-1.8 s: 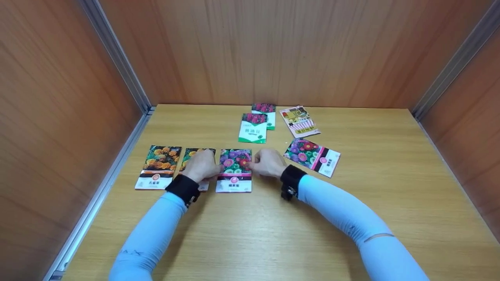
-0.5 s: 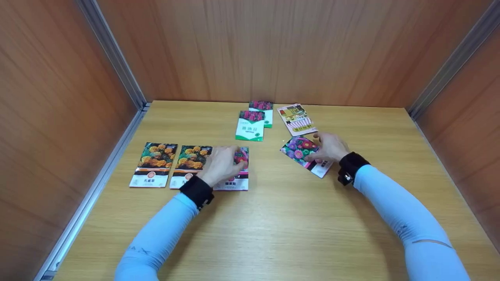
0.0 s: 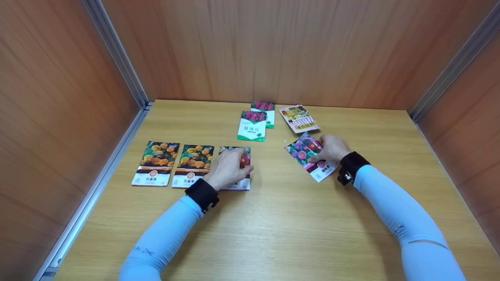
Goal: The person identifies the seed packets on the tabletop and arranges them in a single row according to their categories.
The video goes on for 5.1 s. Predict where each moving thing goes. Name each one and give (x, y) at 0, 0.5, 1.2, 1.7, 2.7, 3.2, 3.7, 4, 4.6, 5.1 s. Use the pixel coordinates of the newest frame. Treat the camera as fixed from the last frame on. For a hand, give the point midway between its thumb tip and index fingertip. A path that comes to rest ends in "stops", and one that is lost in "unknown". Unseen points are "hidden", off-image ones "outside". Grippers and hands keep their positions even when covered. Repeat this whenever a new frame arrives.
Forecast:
purple and pink flower seed packet: (312, 157) (311, 157) (297, 148) (284, 149) (269, 164) (269, 167) stops
left hand: (246, 161) (253, 164) (269, 157) (266, 152) (252, 167) (251, 171) (251, 171) (250, 171) (251, 170) (254, 165)
right hand: (311, 152) (311, 150) (292, 142) (281, 143) (278, 165) (279, 166) (278, 167) (279, 168) (279, 166) (290, 148)

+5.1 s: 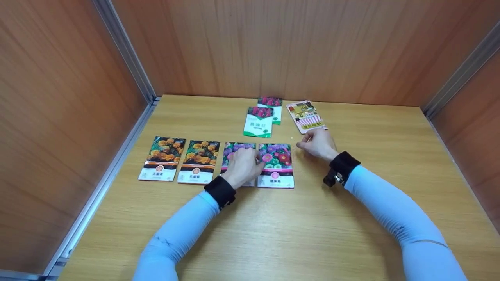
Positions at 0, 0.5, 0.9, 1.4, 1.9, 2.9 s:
pink seed packet with striped awning illustration: (306, 117) (306, 117) (306, 116) (309, 116) (308, 114) (291, 158)
left hand: (260, 162) (264, 157) (267, 156) (267, 158) (270, 159) (278, 145)
right hand: (297, 145) (322, 122) (318, 122) (314, 133) (313, 122) (294, 137)

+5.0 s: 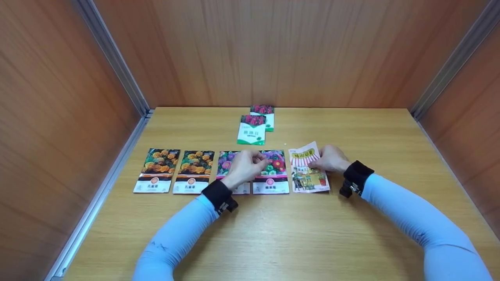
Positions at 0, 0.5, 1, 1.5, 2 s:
left hand: (264, 163) (259, 159) (249, 148) (240, 135) (238, 132)
right hand: (308, 165) (309, 164) (307, 162) (305, 154) (293, 134)

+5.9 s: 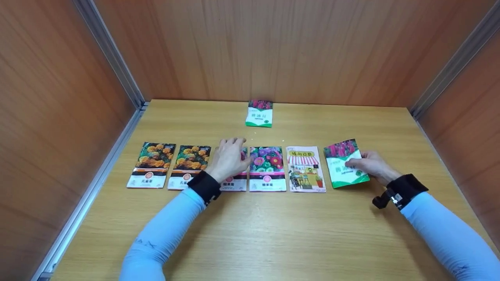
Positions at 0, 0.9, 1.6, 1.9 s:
left hand: (245, 149) (250, 150) (248, 137) (250, 126)
right hand: (342, 164) (352, 173) (338, 170) (336, 165)

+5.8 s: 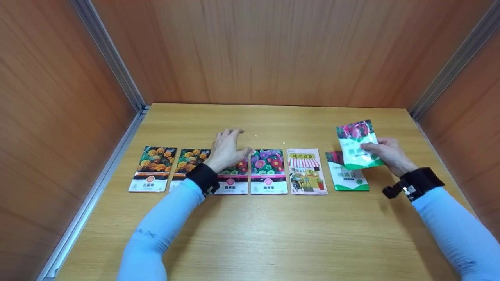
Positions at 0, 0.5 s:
green and white seed packet: (359, 144) (383, 161)
left hand: (244, 140) (223, 144)
right hand: (357, 145) (381, 162)

